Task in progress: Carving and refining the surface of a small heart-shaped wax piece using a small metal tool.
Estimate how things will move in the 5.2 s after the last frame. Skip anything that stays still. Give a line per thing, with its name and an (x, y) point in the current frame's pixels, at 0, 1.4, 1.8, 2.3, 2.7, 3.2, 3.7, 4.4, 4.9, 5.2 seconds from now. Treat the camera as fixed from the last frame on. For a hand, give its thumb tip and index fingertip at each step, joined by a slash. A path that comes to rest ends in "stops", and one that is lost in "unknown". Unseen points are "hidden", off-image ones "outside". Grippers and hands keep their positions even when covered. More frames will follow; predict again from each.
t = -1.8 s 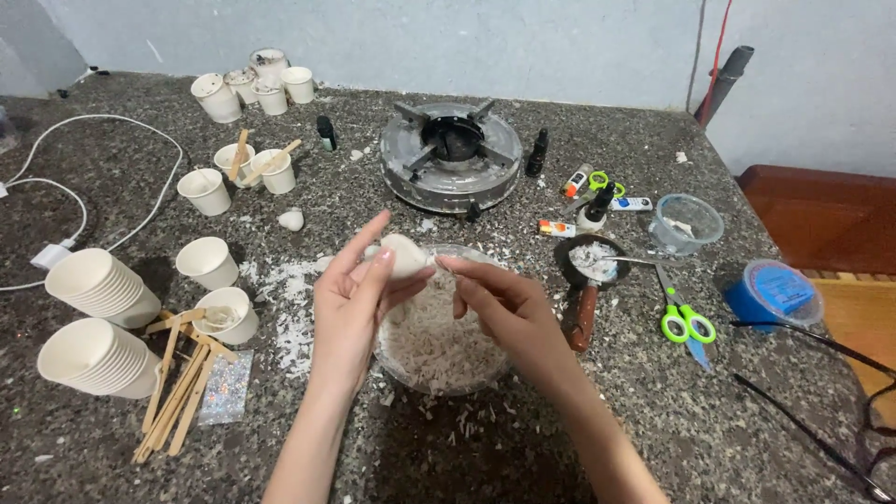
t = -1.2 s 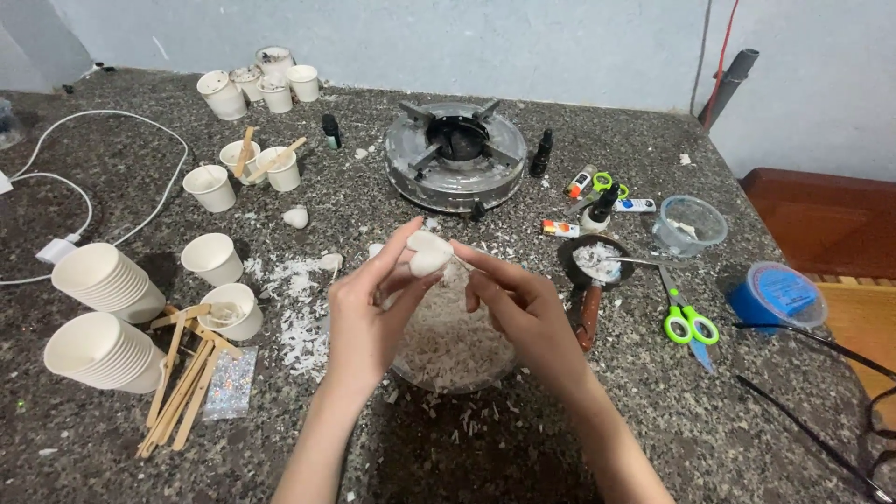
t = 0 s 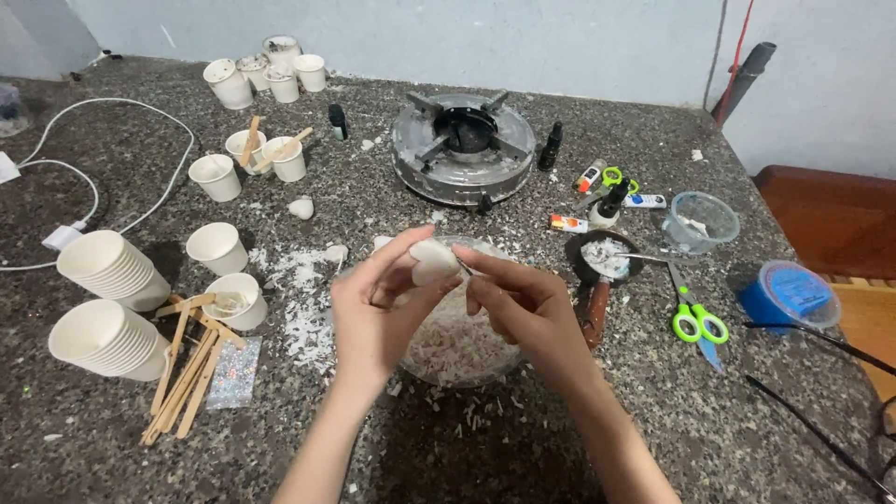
white wax heart: (433, 260) (440, 268) (440, 269) (439, 269) (436, 264) (441, 267) (443, 267) (443, 272) stops
small metal carving tool: (479, 277) (498, 311) (499, 316) (490, 309) (495, 311) (493, 314) (494, 313) (497, 316) stops
left hand: (455, 283)/(421, 231) (453, 287)/(427, 236) (458, 292)/(433, 237) (452, 290)/(429, 237) (446, 285)/(427, 235) (454, 289)/(437, 233) (460, 290)/(444, 229) (462, 297)/(445, 230) (461, 303)/(455, 234) (467, 302)/(453, 232)
right hand: (477, 284)/(459, 253) (488, 289)/(463, 267) (490, 293)/(468, 272) (477, 288)/(461, 277) (484, 285)/(460, 269) (480, 287)/(457, 273) (479, 284)/(466, 267) (478, 285)/(461, 276) (480, 284)/(461, 278) (482, 283)/(456, 271)

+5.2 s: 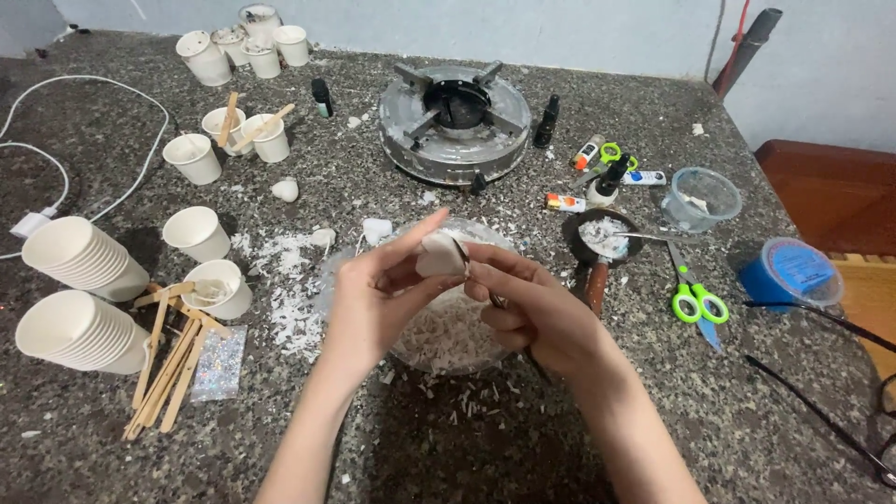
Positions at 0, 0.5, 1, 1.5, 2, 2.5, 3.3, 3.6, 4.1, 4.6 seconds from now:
white wax heart: (440, 256) (441, 259) (438, 255) (425, 236) (420, 233) (432, 250) (432, 251) (430, 248) (436, 253) (439, 251)
small metal carving tool: (496, 300) (497, 302) (496, 299) (498, 282) (472, 265) (480, 269) (479, 272) (482, 267) (486, 269) (489, 269)
left hand: (460, 285)/(444, 211) (455, 289)/(447, 215) (457, 282)/(441, 209) (439, 266)/(428, 186) (422, 258)/(415, 192) (436, 281)/(429, 221) (430, 276)/(432, 224) (432, 276)/(433, 223) (431, 279)/(438, 225) (433, 274)/(443, 224)
right hand: (476, 264)/(449, 252) (475, 273)/(455, 259) (473, 268)/(447, 252) (483, 250)/(462, 232) (463, 259)/(444, 234) (468, 269)/(453, 224) (463, 274)/(446, 228) (463, 270)/(447, 229) (470, 264)/(451, 240) (474, 262)/(457, 234)

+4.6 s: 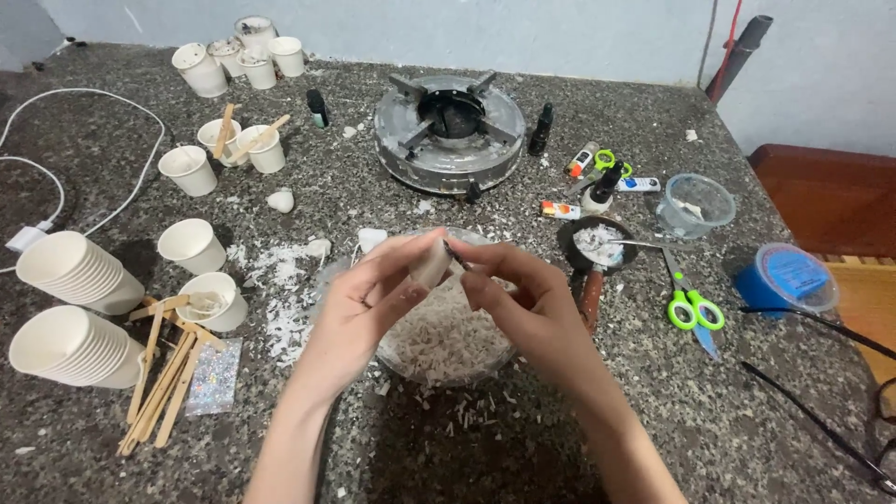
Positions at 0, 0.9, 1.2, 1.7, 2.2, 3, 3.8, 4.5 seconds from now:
white wax heart: (433, 265) (415, 251) (419, 249) (419, 251) (415, 253) (408, 238) stops
left hand: (427, 288)/(437, 238) (429, 285)/(409, 209) (422, 287)/(409, 219) (423, 280)/(413, 211) (406, 288)/(412, 212) (393, 256)/(377, 195) (410, 266)/(379, 198) (407, 267)/(377, 194)
right hand: (468, 276)/(451, 248) (452, 293)/(438, 231) (460, 280)/(444, 232) (461, 273)/(442, 233) (459, 275)/(440, 241) (453, 275)/(438, 242) (448, 285)/(431, 234) (451, 282)/(434, 254)

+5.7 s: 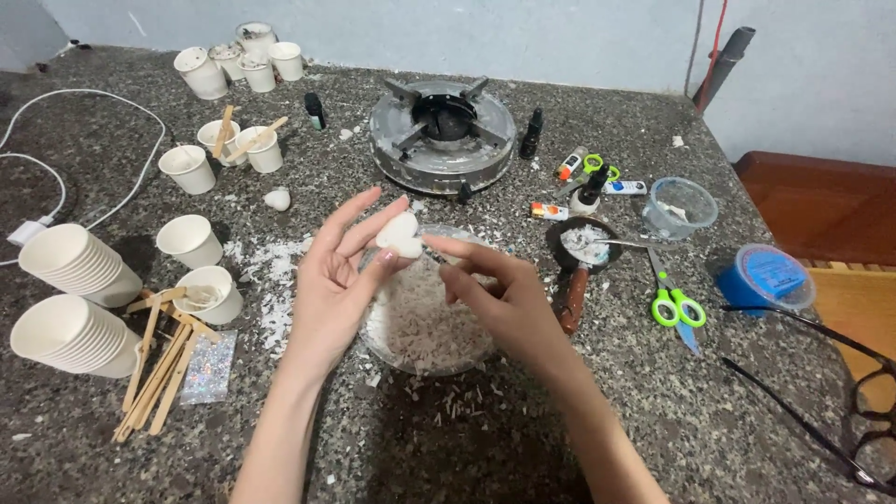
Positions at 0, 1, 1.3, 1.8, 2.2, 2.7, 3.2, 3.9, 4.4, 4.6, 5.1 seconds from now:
left hand: (397, 259)/(377, 190) (415, 265)/(405, 212) (410, 259)/(401, 207) (410, 260)/(401, 209) (414, 267)/(413, 220) (415, 266)/(411, 210) (412, 266)/(400, 203) (413, 270)/(406, 204) (405, 266)/(399, 201) (407, 267)/(403, 200) (408, 270)/(407, 205)
right hand: (444, 270)/(428, 239) (441, 270)/(423, 237) (438, 278)/(426, 236) (436, 281)/(422, 236) (441, 271)/(430, 248) (437, 278)/(424, 251) (440, 283)/(427, 247) (443, 276)/(431, 254) (438, 285)/(423, 249) (437, 282)/(427, 255) (441, 279)/(428, 266)

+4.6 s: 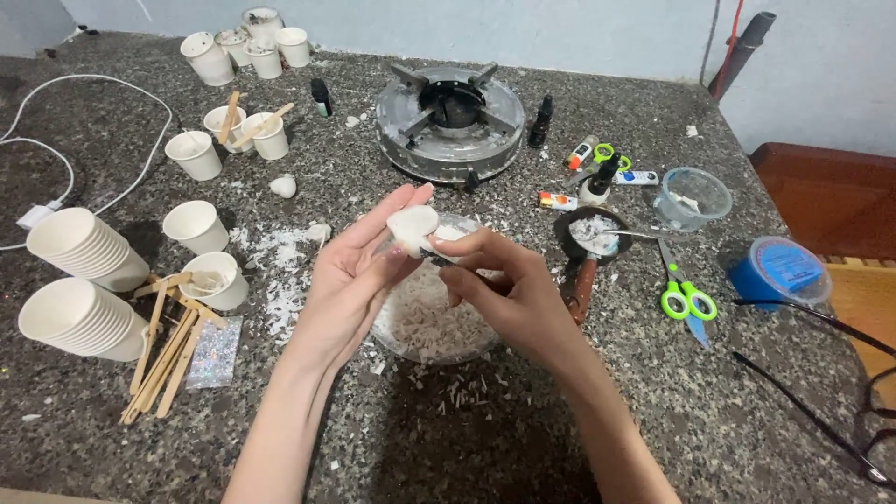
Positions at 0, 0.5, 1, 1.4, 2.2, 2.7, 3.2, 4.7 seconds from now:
white wax heart: (412, 227) (418, 236) (414, 237) (414, 233) (425, 243) (427, 245) (425, 243) (409, 237)
small metal carving tool: (465, 273) (473, 274) (470, 278) (465, 274) (477, 276) (479, 276) (479, 276) (525, 239)
left hand: (412, 254)/(409, 186) (414, 257)/(413, 191) (405, 249)/(411, 195) (402, 242)/(407, 190) (413, 252)/(419, 199) (418, 256)/(425, 201) (416, 248)/(420, 197) (429, 247)/(399, 211)
right hand: (443, 269)/(433, 242) (447, 267)/(434, 253) (448, 269)/(430, 259) (440, 269)/(426, 255) (458, 271)/(441, 256) (461, 271)/(443, 259) (462, 271)/(442, 259) (524, 229)/(501, 222)

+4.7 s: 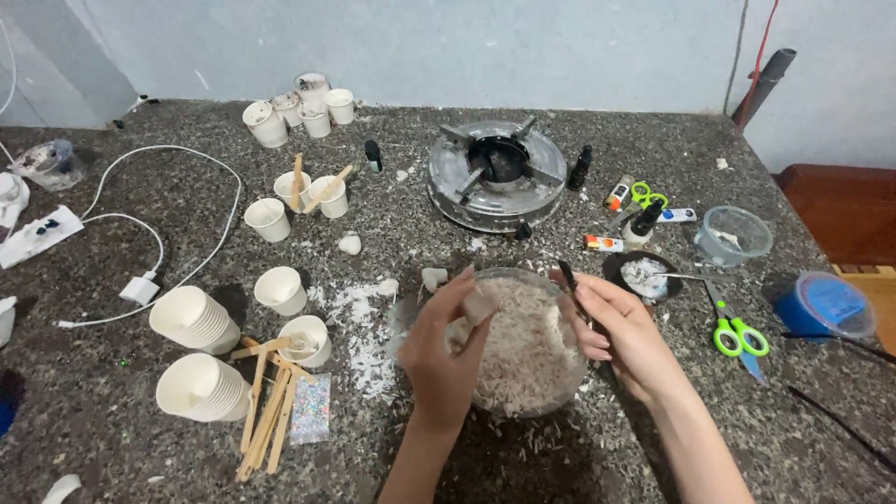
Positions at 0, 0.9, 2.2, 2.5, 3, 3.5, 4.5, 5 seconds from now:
white wax heart: (477, 305) (506, 325) (504, 331) (505, 336) (500, 330) (494, 321) (503, 332) (489, 323)
small metal carving tool: (578, 298) (560, 343) (559, 349) (556, 353) (554, 351) (555, 350) (557, 357) (564, 349)
left hand: (493, 312)/(469, 285) (518, 349)/(498, 304) (515, 355)/(493, 311) (513, 356)/(498, 313) (510, 355)/(492, 302) (501, 342)/(485, 296) (506, 354)/(500, 309) (497, 353)/(485, 296)
right hand: (577, 290)/(553, 281) (542, 341)/(527, 317) (547, 343)/(528, 328) (545, 348)/(530, 334) (546, 348)/(520, 330) (542, 351)/(517, 323) (546, 357)/(523, 332) (550, 345)/(521, 323)

